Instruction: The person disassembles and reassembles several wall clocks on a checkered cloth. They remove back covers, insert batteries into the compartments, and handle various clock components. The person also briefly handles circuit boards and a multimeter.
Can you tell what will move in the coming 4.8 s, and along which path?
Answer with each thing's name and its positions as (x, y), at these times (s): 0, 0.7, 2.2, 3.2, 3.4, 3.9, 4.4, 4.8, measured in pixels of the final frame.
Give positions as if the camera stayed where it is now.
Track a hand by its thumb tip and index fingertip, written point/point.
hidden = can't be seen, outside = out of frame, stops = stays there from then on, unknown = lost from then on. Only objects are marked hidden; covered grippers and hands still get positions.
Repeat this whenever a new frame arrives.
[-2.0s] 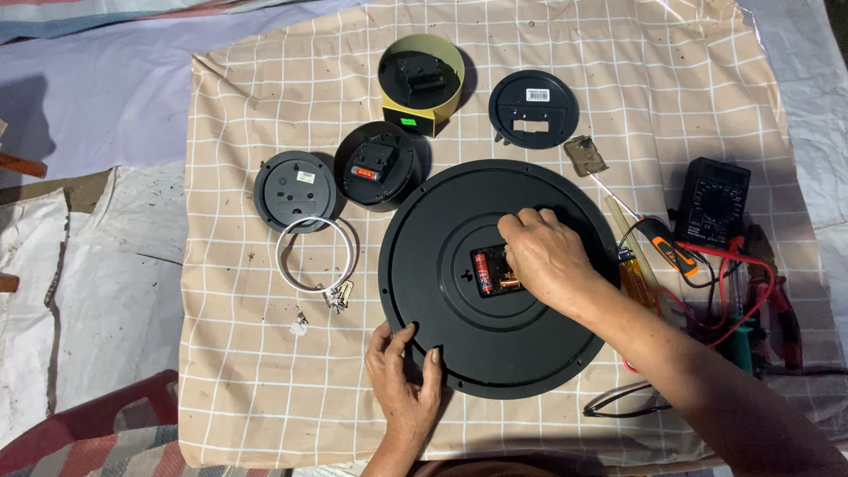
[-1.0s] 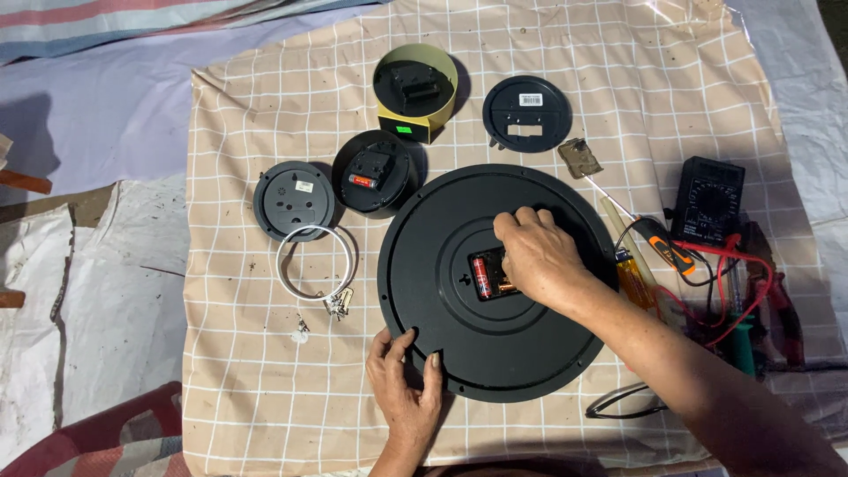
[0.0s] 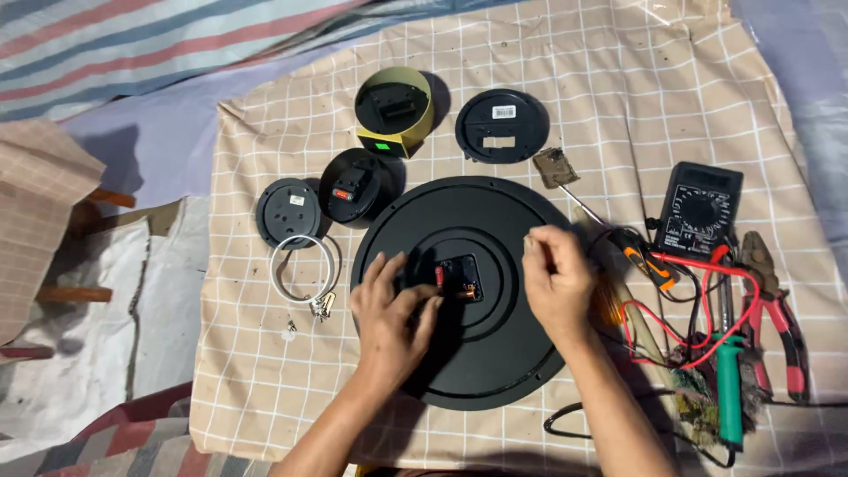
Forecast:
left hand: (438, 297)/(433, 295) (472, 286)/(469, 280) (472, 278)/(472, 277) (423, 302)/(413, 297) (419, 304)/(410, 298) (420, 289)/(409, 288) (426, 247)/(426, 248) (418, 241)/(416, 245)
right hand: (534, 240)/(533, 233) (528, 239)/(530, 235) (527, 240)/(528, 232) (526, 253)/(522, 247) (459, 292)/(455, 289) (437, 306)/(442, 289) (432, 300)/(430, 295) (473, 275)/(469, 271)

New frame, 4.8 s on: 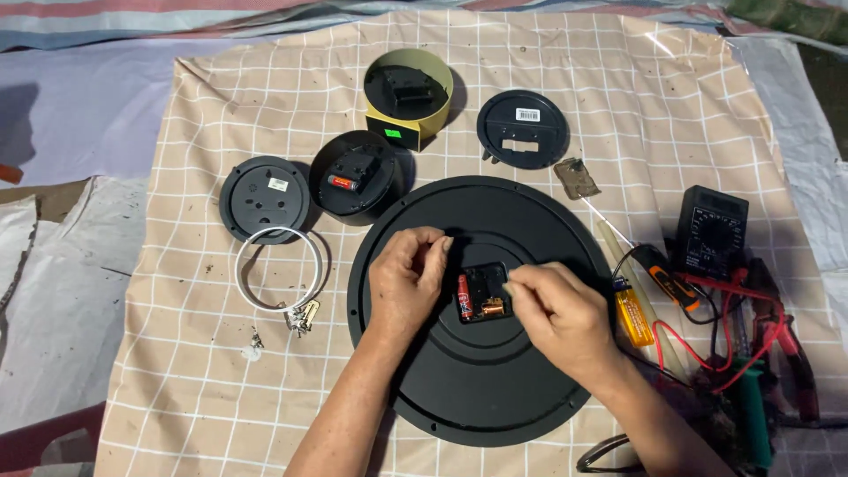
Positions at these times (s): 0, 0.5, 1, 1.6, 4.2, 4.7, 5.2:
green circuit board with yellow ports: hidden hidden hidden hidden hidden outside (253, 380)
large brown power supply board: hidden hidden hidden hidden hidden outside (287, 380)
right hand: (514, 284)/(512, 279) (470, 314)/(473, 295) (478, 296)/(478, 300) (527, 277)/(528, 268) (518, 365)/(520, 346) (507, 381)/(505, 367) (490, 410)/(489, 398)

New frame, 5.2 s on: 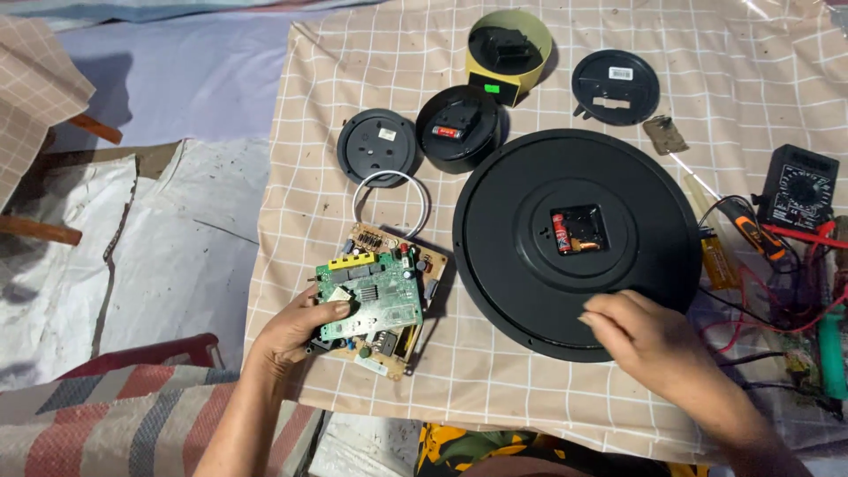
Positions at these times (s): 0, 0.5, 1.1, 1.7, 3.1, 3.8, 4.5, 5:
white plastic ring: (390, 205) (383, 206) (370, 92) (409, 88) stops
green circuit board with yellow ports: (370, 294) (371, 287) (373, 277) (350, 223) (357, 212) stops
large brown power supply board: (391, 302) (387, 302) (383, 293) (375, 277) (428, 323) (448, 404) (465, 381) (627, 357)
yellow circuit board: hidden hidden hidden (359, 329) (359, 329) (362, 296) (347, 247) (327, 255)
left hand: (344, 310)/(320, 289) (350, 299)/(338, 281) (350, 276)/(356, 257) (327, 225)/(325, 220) (339, 249)/(315, 224) (357, 344)/(338, 270) (345, 283)/(326, 240) (562, 371)/(569, 346)
right hand: (588, 321)/(587, 311) (397, 197)/(409, 182) (402, 86)/(407, 80) (448, 76)/(438, 76) (496, 355)/(488, 331) (525, 419)/(508, 393) (553, 407)/(537, 378) (747, 412)/(729, 378)

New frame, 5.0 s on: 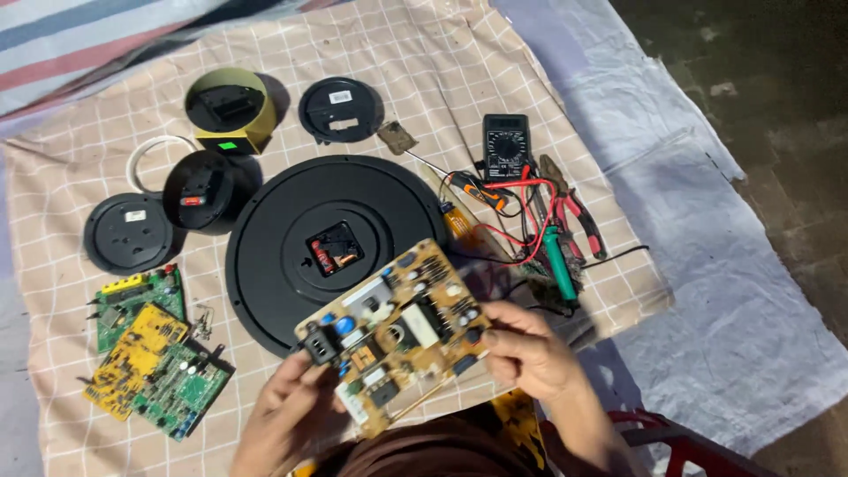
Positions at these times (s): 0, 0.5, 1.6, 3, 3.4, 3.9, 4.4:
large brown power supply board: (395, 337) (427, 286) (360, 231) (406, 91) (443, 101) (444, 119) (477, 118)
black multimeter: (506, 147) (506, 147) (506, 147) (497, 140) (506, 150) (500, 165) (499, 170)
left hand: (312, 382)/(334, 352) (354, 304)/(363, 289) (264, 259)/(278, 241) (355, 92)/(357, 87) (405, 78)/(403, 73) (406, 83)/(402, 85) (447, 66)/(454, 70)
right hand: (484, 341)/(473, 318) (512, 313)/(505, 280) (453, 233)/(442, 236) (472, 152)/(500, 104) (485, 162)/(505, 113) (485, 183)/(500, 133) (490, 195)/(494, 137)

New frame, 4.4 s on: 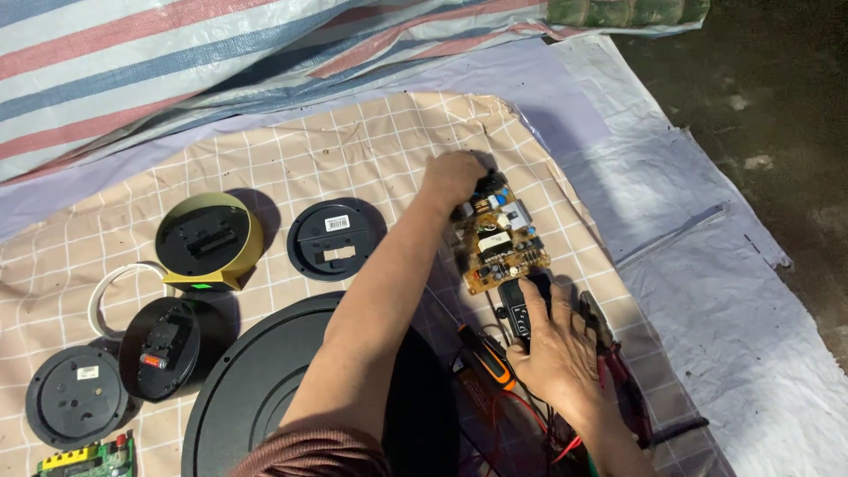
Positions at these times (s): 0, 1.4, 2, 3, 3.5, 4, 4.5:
black multimeter: (529, 310) (542, 325) stops
small black clock part: hidden hidden (328, 438) (433, 458) (416, 292) (410, 265) (410, 265)
left hand: (467, 179)/(475, 180) outside outside outside outside outside outside
right hand: (520, 350)/(524, 281) (342, 463)/(341, 438) (339, 429)/(333, 421) (448, 476)/(446, 455) (431, 299)/(420, 298) (454, 270)/(448, 260) (608, 431)/(607, 418)

